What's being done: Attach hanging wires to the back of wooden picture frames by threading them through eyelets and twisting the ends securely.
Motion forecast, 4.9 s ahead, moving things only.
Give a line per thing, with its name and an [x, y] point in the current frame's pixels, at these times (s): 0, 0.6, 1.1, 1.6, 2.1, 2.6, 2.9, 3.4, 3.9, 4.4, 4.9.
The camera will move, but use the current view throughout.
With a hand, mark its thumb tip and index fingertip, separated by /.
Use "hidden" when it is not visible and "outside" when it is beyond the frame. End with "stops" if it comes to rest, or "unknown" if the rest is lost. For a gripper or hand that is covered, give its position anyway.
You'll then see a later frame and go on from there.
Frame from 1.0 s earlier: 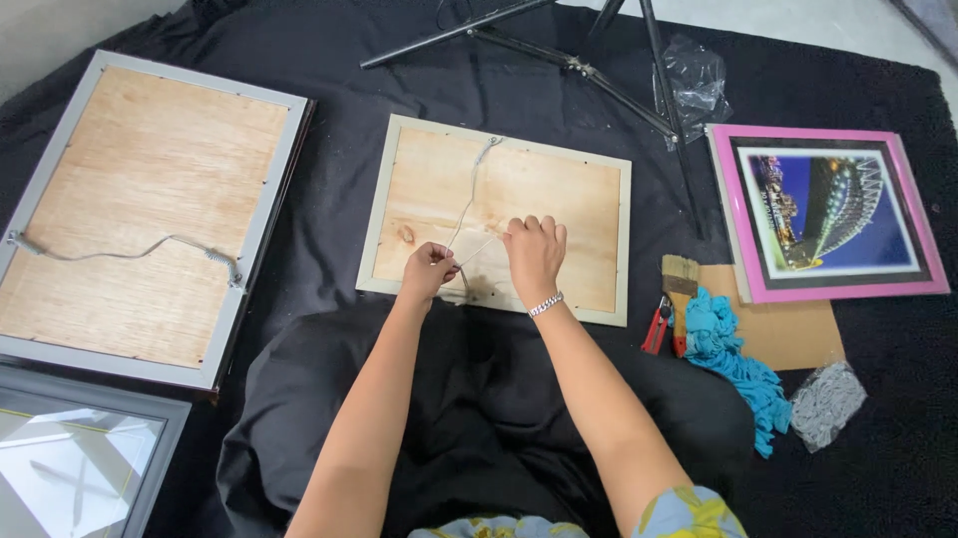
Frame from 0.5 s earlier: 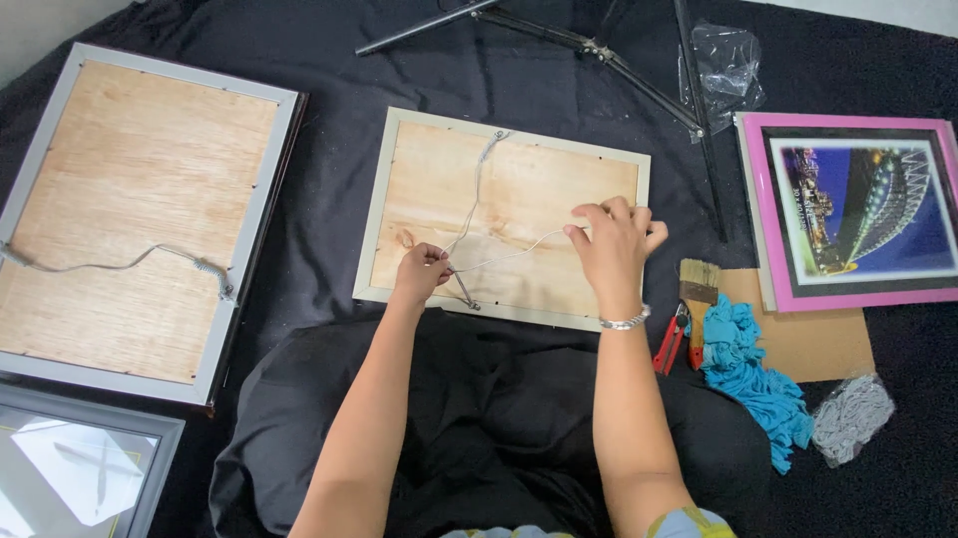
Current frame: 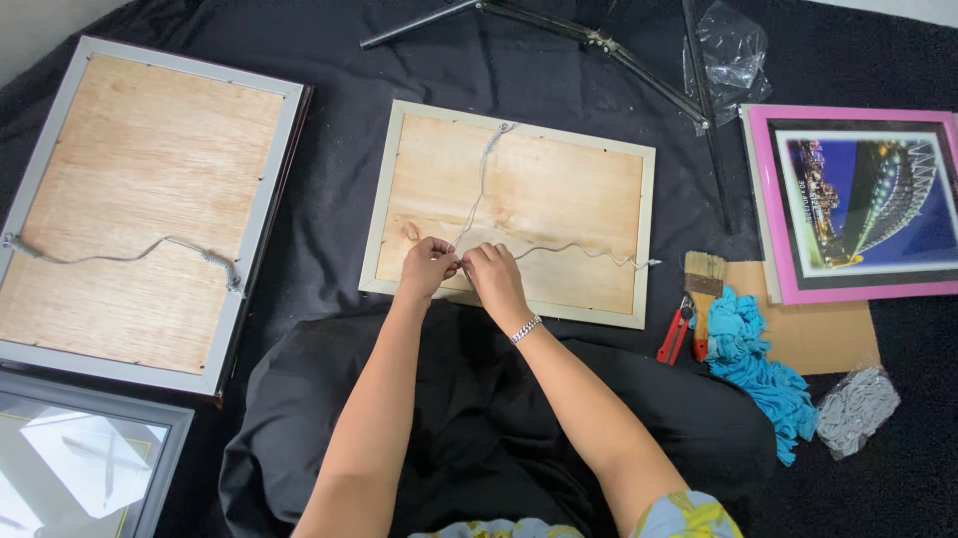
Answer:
right hand: [465, 261]/[467, 263] [452, 278]/[453, 272] [472, 272]/[474, 277] [512, 271]/[518, 270] [481, 263]/[478, 255] [468, 266]/[465, 264] [461, 282]/[469, 282] [491, 253]/[490, 265] [544, 247]/[544, 244] [537, 239]/[539, 221] [464, 281]/[470, 268]

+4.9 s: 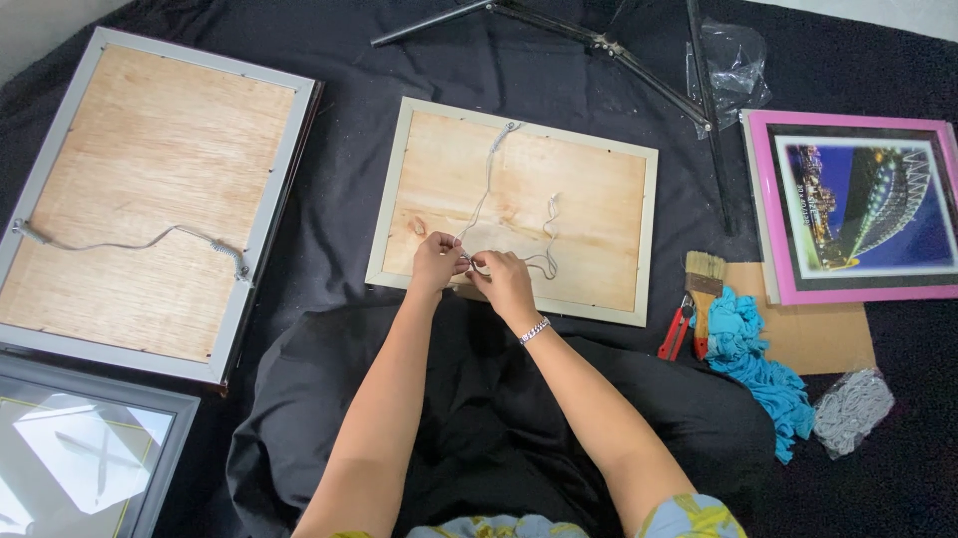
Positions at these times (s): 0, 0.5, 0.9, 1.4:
right hand: [469, 274]/[474, 261] [478, 251]/[482, 251] [469, 252]/[468, 260] [459, 281]/[469, 272]

